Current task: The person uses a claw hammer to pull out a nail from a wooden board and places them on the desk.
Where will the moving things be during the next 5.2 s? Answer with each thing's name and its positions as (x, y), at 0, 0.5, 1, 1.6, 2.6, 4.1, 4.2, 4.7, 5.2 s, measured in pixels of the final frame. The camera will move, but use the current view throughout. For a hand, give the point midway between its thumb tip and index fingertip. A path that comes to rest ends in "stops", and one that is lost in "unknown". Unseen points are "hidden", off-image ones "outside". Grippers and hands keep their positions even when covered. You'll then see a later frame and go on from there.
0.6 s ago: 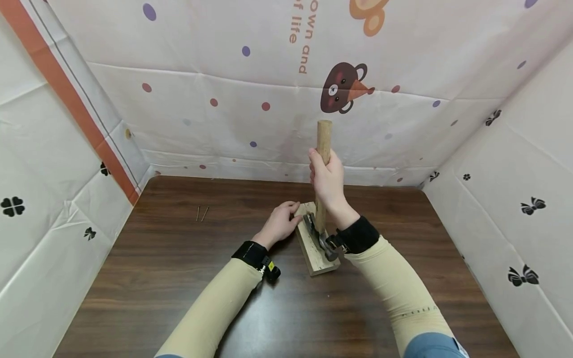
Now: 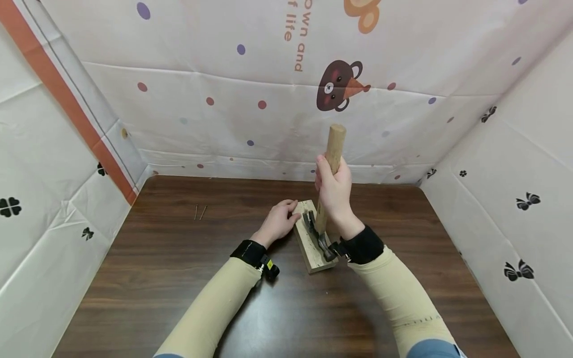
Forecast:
claw hammer with wooden handle: (327, 199) (336, 207) (341, 211) (348, 219) (357, 224) (356, 227) stops
left hand: (301, 207) (300, 207) (300, 207) (300, 207) (311, 220) (309, 224) (309, 224) (308, 223) (304, 219)
right hand: (321, 158) (337, 175) (351, 179) (358, 196) (369, 206) (368, 210) stops

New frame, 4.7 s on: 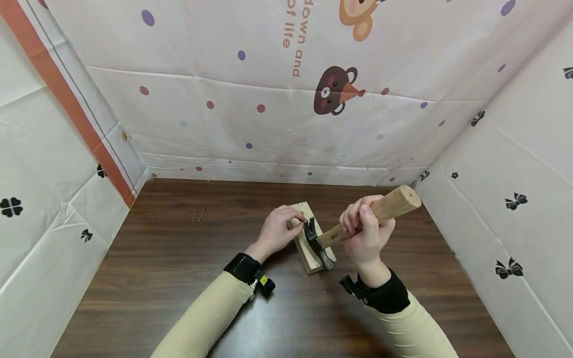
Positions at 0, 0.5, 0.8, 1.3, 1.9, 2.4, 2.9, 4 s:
claw hammer with wooden handle: (353, 224) (351, 225) (352, 224) (349, 223) (355, 224) (355, 225) (354, 225) (387, 246)
thin metal nail: (305, 221) (303, 217) (276, 210) (212, 208) (205, 212) stops
left hand: (306, 224) (302, 219) (275, 214) (211, 212) (202, 218) (204, 217) (205, 217) (193, 210)
right hand: (364, 208) (362, 209) (362, 208) (359, 208) (364, 209) (364, 209) (364, 210) (392, 197)

